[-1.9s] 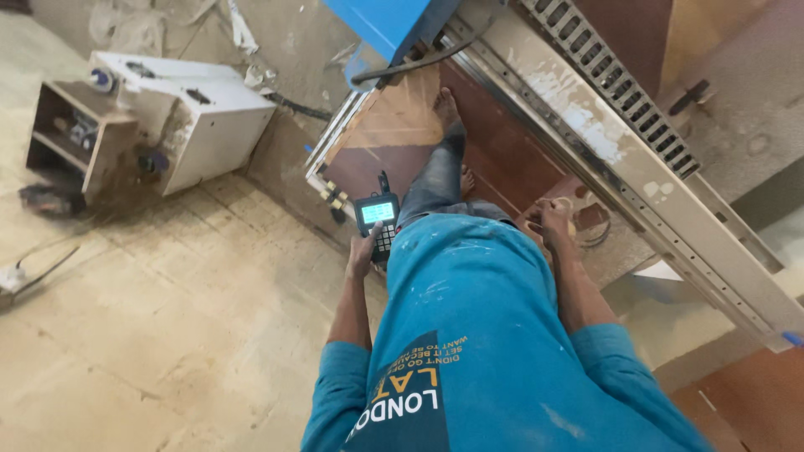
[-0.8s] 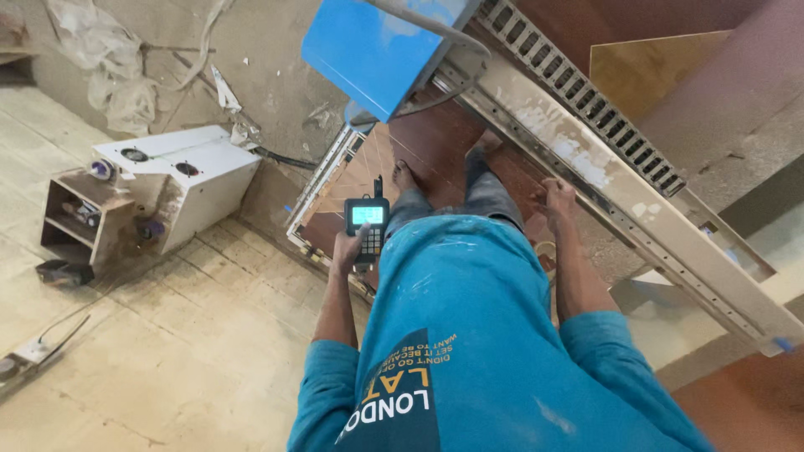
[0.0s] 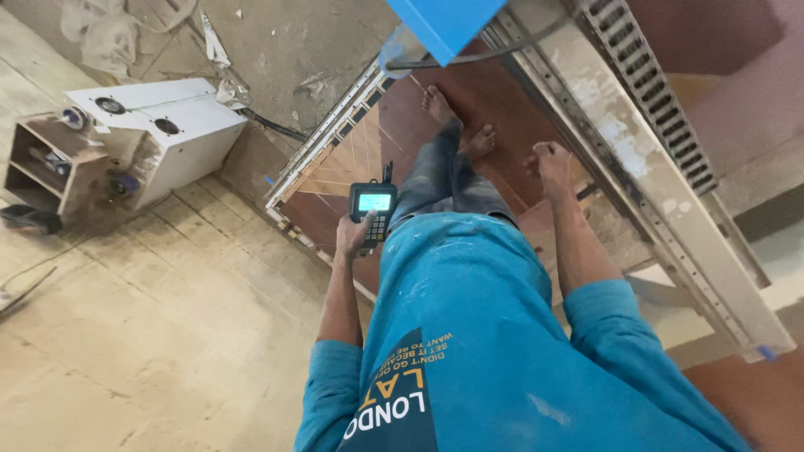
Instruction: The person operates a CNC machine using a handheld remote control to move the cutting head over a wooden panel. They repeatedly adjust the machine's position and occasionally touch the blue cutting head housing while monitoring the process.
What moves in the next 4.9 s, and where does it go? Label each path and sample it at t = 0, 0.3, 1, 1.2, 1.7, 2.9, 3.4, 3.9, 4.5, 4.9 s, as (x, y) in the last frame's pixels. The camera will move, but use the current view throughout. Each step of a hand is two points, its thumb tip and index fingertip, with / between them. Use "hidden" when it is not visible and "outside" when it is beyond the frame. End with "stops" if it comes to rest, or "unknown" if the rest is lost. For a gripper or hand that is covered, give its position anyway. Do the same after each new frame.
black handheld CNC remote control: (373, 213) (379, 179) (409, 167) (415, 154) (408, 139) (458, 226) (462, 229) (455, 227) (442, 228) (457, 229)
left hand: (376, 205)/(370, 215) (384, 172)/(378, 184) (413, 156)/(406, 173) (421, 143)/(411, 156) (412, 125)/(403, 141) (462, 218)/(447, 227) (469, 224)/(452, 232) (461, 224)/(446, 230) (449, 224)/(435, 232) (463, 224)/(448, 230)
right hand: (532, 132)/(526, 136) (540, 93)/(534, 101) outside outside outside (640, 103)/(614, 89) (671, 154)/(655, 138) (689, 193)/(674, 179) (750, 226)/(727, 206) (789, 234)/(767, 214)

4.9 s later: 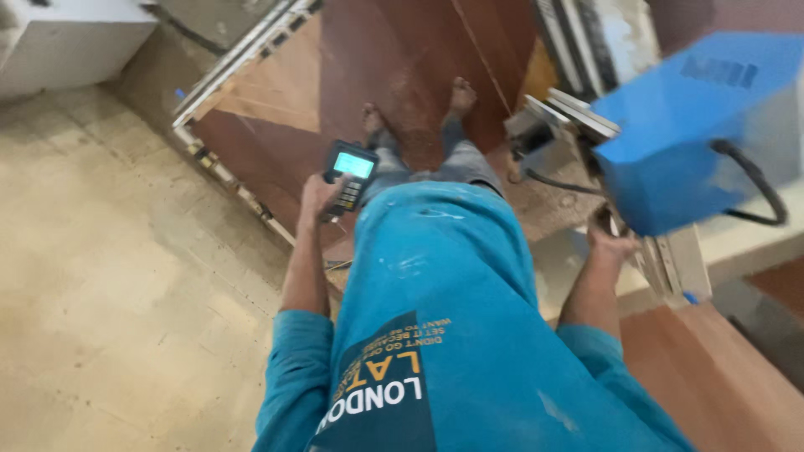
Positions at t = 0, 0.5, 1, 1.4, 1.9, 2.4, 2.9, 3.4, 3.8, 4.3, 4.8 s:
black handheld CNC remote control: (349, 176) (331, 211) (320, 170) (366, 157) (477, 91) (539, 3) (551, 105) (575, 155) (571, 177) (584, 156) (553, 201)
left hand: (355, 171)/(340, 177) (336, 202)/(328, 211) (326, 159)/(317, 171) (377, 143)/(368, 156) (490, 81)/(464, 86) (563, 2)/(524, 13) (578, 96)/(546, 106) (597, 143)/(565, 165) (593, 165)/(562, 177) (607, 147)/(572, 170) (572, 186)/(551, 205)
right hand: (650, 217)/(636, 197) (612, 198)/(593, 191) (587, 219)/(570, 213) (747, 218)/(720, 201) outside outside outside outside outside outside outside

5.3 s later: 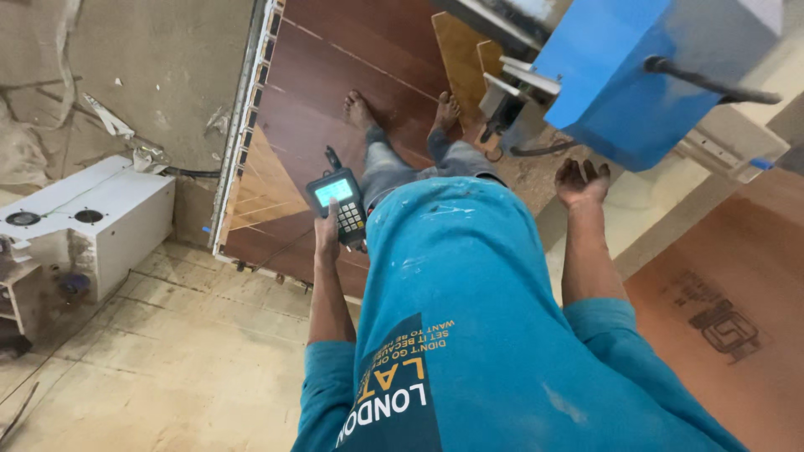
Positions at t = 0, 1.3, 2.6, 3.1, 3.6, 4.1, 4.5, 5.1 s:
black handheld CNC remote control: (338, 205) (299, 137) (322, 87) (340, 83) (323, 140) (326, 97) (314, 97) (311, 175)
left hand: (333, 190)/(344, 193) (307, 122)/(300, 130) (341, 71)/(330, 79) (360, 58)/(343, 52) (341, 120)/(329, 113) (342, 73)/(334, 67) (327, 72)/(320, 71) (310, 157)/(319, 162)
right hand: (614, 155)/(586, 148) (540, 151)/(540, 150) outside/(803, 11) outside/(703, 8) outside/(599, 13) (581, 25)/(580, 33) (600, 85)/(555, 66) (602, 150)/(555, 118)

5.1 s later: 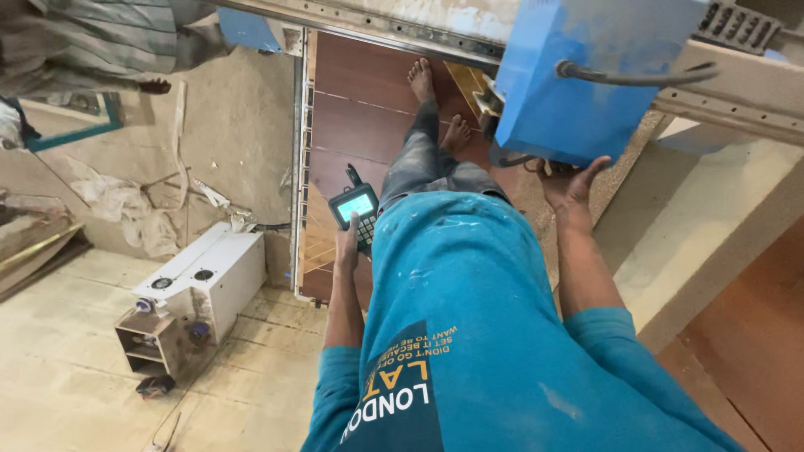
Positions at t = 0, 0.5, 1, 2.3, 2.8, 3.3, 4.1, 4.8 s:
black handheld CNC remote control: (358, 217) (341, 241) (307, 231) (320, 222) (356, 250) (329, 234) (257, 159) (293, 192)
left hand: (355, 203)/(364, 205) (335, 231)/(349, 230) (297, 221)/(317, 219) (304, 209)/(326, 219) (340, 238)/(361, 246) (321, 231)/(326, 235) (246, 150)/(250, 148) (276, 179)/(295, 186)
right hand: (621, 150)/(574, 126) (652, 182)/(607, 155) (463, 169)/(463, 168) (552, 106)/(550, 107) (485, 25)/(504, 29) (401, 93)/(400, 43) (72, 103)/outside outside

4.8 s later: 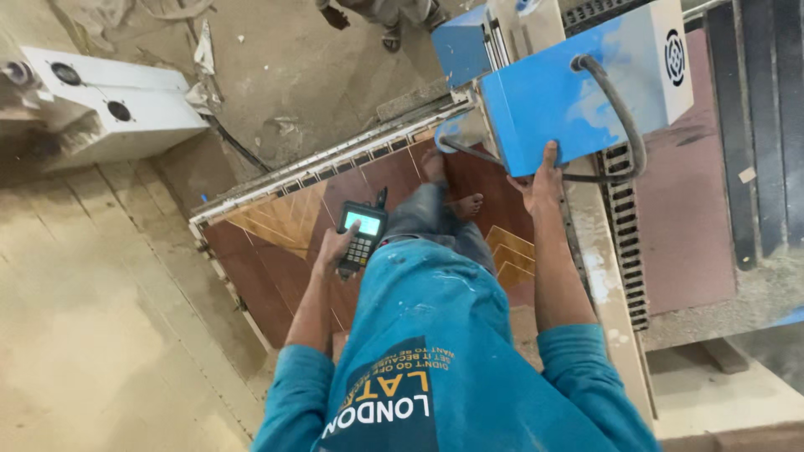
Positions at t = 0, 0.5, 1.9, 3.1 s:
black handheld CNC remote control: (359, 235) (373, 210) (380, 279) (364, 283)
left hand: (363, 216)/(362, 227) (380, 193)/(372, 209) (383, 263)/(379, 278) (369, 269)/(366, 271)
right hand: (555, 137)/(551, 139) (577, 157)/(559, 150) (580, 269)/(562, 252) (594, 341)/(585, 315)

